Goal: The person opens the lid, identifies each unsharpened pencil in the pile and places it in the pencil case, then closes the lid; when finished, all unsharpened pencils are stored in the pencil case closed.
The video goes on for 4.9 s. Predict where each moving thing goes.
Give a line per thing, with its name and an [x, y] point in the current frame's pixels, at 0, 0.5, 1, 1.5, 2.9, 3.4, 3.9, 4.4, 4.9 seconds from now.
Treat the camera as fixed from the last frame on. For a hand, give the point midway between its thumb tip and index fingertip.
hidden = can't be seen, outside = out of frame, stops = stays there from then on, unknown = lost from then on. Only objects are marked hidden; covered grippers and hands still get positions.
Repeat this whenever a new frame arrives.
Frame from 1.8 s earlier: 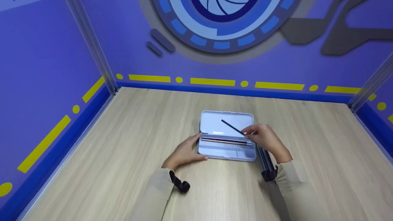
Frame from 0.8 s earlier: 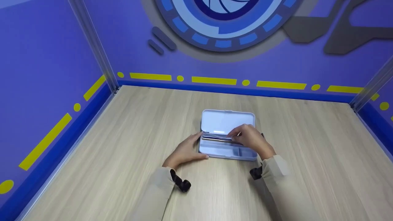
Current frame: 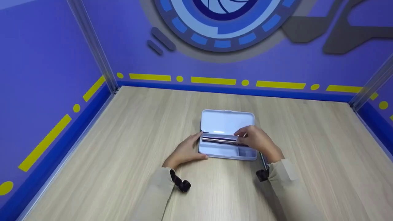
dark red striped unsharpened pencil: hidden [272, 158] [272, 158] [272, 158] [278, 157] [277, 153] [270, 141] [260, 133] [244, 130]
right hand: [239, 141] [255, 141] [267, 143] [270, 149] [275, 154] [274, 149] [269, 141] [260, 134] [244, 132]

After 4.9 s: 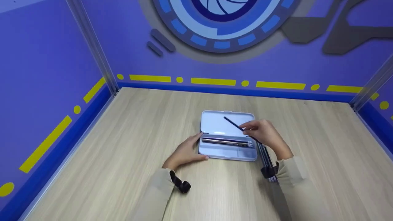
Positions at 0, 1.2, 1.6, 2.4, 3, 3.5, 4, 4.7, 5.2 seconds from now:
dark red striped unsharpened pencil: [244, 131] [227, 140] stops
black and gold unsharpened pencil: [270, 159] [270, 159] [270, 159] [270, 159] [270, 159] [270, 159] [274, 157] [275, 153] [264, 135]
right hand: [244, 133] [228, 142] [232, 142] [259, 143] [270, 151] [270, 156] [272, 155] [273, 151] [265, 136]

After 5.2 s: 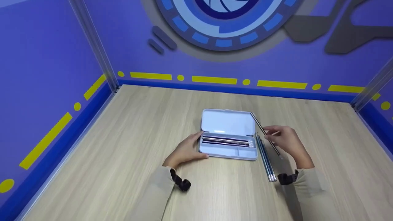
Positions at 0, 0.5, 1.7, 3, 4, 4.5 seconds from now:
white hinged pencil case: [228, 134] [228, 134] [228, 134] [229, 135] [228, 143] [228, 145]
black and gold unsharpened pencil: [265, 134] [245, 130] [228, 140] [228, 140] [228, 140] hidden
right hand: [266, 135] [246, 133] [230, 135] [233, 117] [234, 134] [231, 146]

